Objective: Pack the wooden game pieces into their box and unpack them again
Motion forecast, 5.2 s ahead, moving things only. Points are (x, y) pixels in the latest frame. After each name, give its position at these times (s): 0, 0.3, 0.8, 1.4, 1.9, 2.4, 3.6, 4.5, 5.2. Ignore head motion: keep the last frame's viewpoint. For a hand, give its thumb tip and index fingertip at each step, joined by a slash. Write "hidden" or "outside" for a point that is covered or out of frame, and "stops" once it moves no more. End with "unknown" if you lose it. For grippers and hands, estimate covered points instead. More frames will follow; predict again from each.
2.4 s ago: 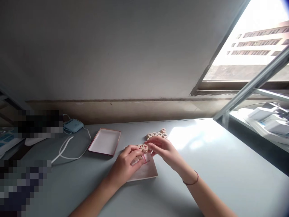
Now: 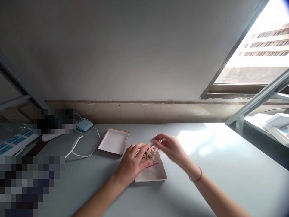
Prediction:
round wooden piece, red character: (156, 141) (152, 155) (160, 156) (156, 157) (156, 157) (155, 155) hidden hidden hidden
round wooden piece, black character: (158, 137) (158, 137) (158, 137) (158, 137) (158, 137) (158, 137) (145, 148) (141, 163) (140, 165)
left hand: (150, 161)/(151, 146) (152, 161)/(155, 151) (142, 152)/(145, 145) (150, 160)/(150, 160) (145, 163)/(147, 146) (137, 158)/(144, 146) (145, 154)/(146, 142) (139, 166)/(141, 166) (133, 161)/(134, 162)
right hand: (154, 139)/(156, 141) (150, 155)/(151, 155) (159, 158)/(155, 156) (152, 160)/(150, 157) (157, 158)/(158, 160) (159, 153)/(158, 151) (144, 146)/(144, 146) (156, 151)/(152, 151) (145, 167)/(143, 170)

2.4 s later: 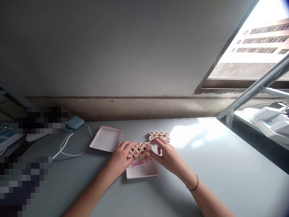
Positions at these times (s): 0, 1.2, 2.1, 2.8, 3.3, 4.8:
round wooden piece, black character: (152, 133) (137, 146) (133, 161) (132, 162) (132, 160) hidden
left hand: (130, 155)/(137, 143) (137, 151)/(138, 139) (131, 163)/(134, 163) (125, 159)/(126, 160) (126, 161)/(129, 161) (133, 154)/(130, 157)
right hand: (151, 149)/(151, 147) (136, 144)/(136, 143) (149, 148)/(144, 148) (137, 164)/(136, 167) (138, 163)/(138, 165) (152, 130)/(153, 128)

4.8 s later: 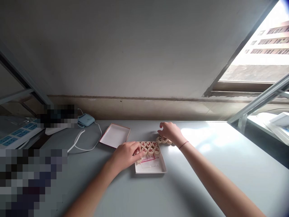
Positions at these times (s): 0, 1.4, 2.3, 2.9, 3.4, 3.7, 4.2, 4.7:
round wooden piece, black character: (160, 132) (147, 162) (147, 160) (146, 159) (145, 158) (146, 158) hidden hidden
round wooden piece, black character: (170, 134) (170, 134) (170, 134) (170, 134) (170, 134) (170, 134) (167, 135) (161, 135)
left hand: (143, 152)/(139, 154) (146, 164)/(146, 163) (145, 161)/(145, 158) (143, 158)/(142, 159) (144, 158)/(144, 158) (143, 159)/(146, 156) (148, 160)/(150, 160) (157, 156)/(158, 142)
right hand: (160, 131)/(161, 129) (162, 135)/(162, 132) (157, 168)/(154, 170) (151, 160)/(150, 164) (148, 160)/(148, 162) (151, 159)/(150, 159) (167, 134)/(167, 134) (161, 133)/(160, 132)

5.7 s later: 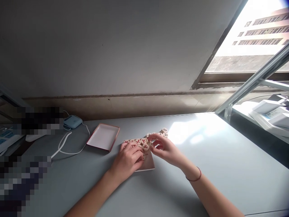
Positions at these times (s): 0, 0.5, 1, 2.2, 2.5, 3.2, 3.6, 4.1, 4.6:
round wooden piece, black character: (149, 143) (142, 157) (140, 156) hidden hidden hidden (140, 155) stops
round wooden piece, black character: (165, 130) (165, 130) (165, 130) (144, 148) (155, 138) (154, 141) (148, 156) (146, 153) (146, 153)
left hand: (142, 158)/(142, 160) (138, 158)/(138, 155) (129, 156)/(130, 157) (144, 155)/(146, 144) (143, 160)/(147, 158) (149, 159)/(150, 160) (136, 156)/(132, 161) (135, 170)/(135, 174) (139, 169)/(139, 169)
right hand: (150, 148)/(148, 143) (142, 160)/(142, 160) (141, 156)/(143, 158) (143, 149)/(143, 150) (153, 139)/(153, 136) (153, 147)/(150, 142) (151, 158)/(149, 159) (152, 140)/(146, 136) (150, 139)/(146, 137)

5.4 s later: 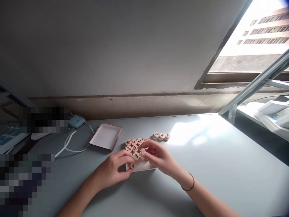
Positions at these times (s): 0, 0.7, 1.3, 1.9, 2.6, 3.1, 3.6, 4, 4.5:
round wooden piece, black character: (143, 154) (139, 158) (129, 167) (129, 167) (129, 167) (129, 167) (129, 167) hidden hidden
round wooden piece, black character: (156, 135) (156, 135) (156, 135) (151, 140) (137, 164) (141, 164) (138, 166) stops
left hand: (129, 167)/(136, 165) (130, 175)/(135, 166) (131, 175)/(133, 163) (138, 167)/(139, 152) (128, 152)/(129, 152) (136, 163)/(141, 164) (132, 166)/(135, 165) (132, 162)/(137, 162) (136, 163)/(141, 161)
right hand: (141, 153)/(140, 151) (142, 165)/(135, 160) (141, 153)/(139, 154) (148, 142)/(147, 140) (139, 169)/(136, 167) (145, 152)/(144, 151) (144, 168)/(141, 164) (144, 164)/(140, 168) (158, 140)/(154, 133)

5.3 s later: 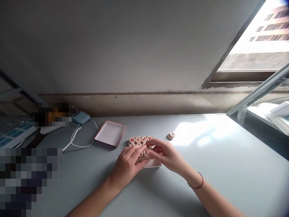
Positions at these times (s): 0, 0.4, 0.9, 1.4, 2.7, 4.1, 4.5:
round wooden piece, black character: (147, 152) (147, 153) (153, 146) (152, 149) (149, 161) hidden hidden
round wooden piece, black character: (172, 135) (172, 135) (172, 135) (172, 135) (171, 135) (155, 158) (156, 159)
left hand: (146, 158)/(148, 147) (143, 156)/(145, 151) (145, 162)/(146, 163) (147, 163)/(148, 165) (146, 162)/(147, 162) (149, 165)/(153, 163) (149, 165)/(152, 162)
right hand: (148, 150)/(146, 147) (147, 154)/(145, 152) (152, 144)/(150, 143) (153, 152)/(150, 149) (168, 136)/(166, 131) (160, 160)/(157, 163) (157, 160)/(158, 163)

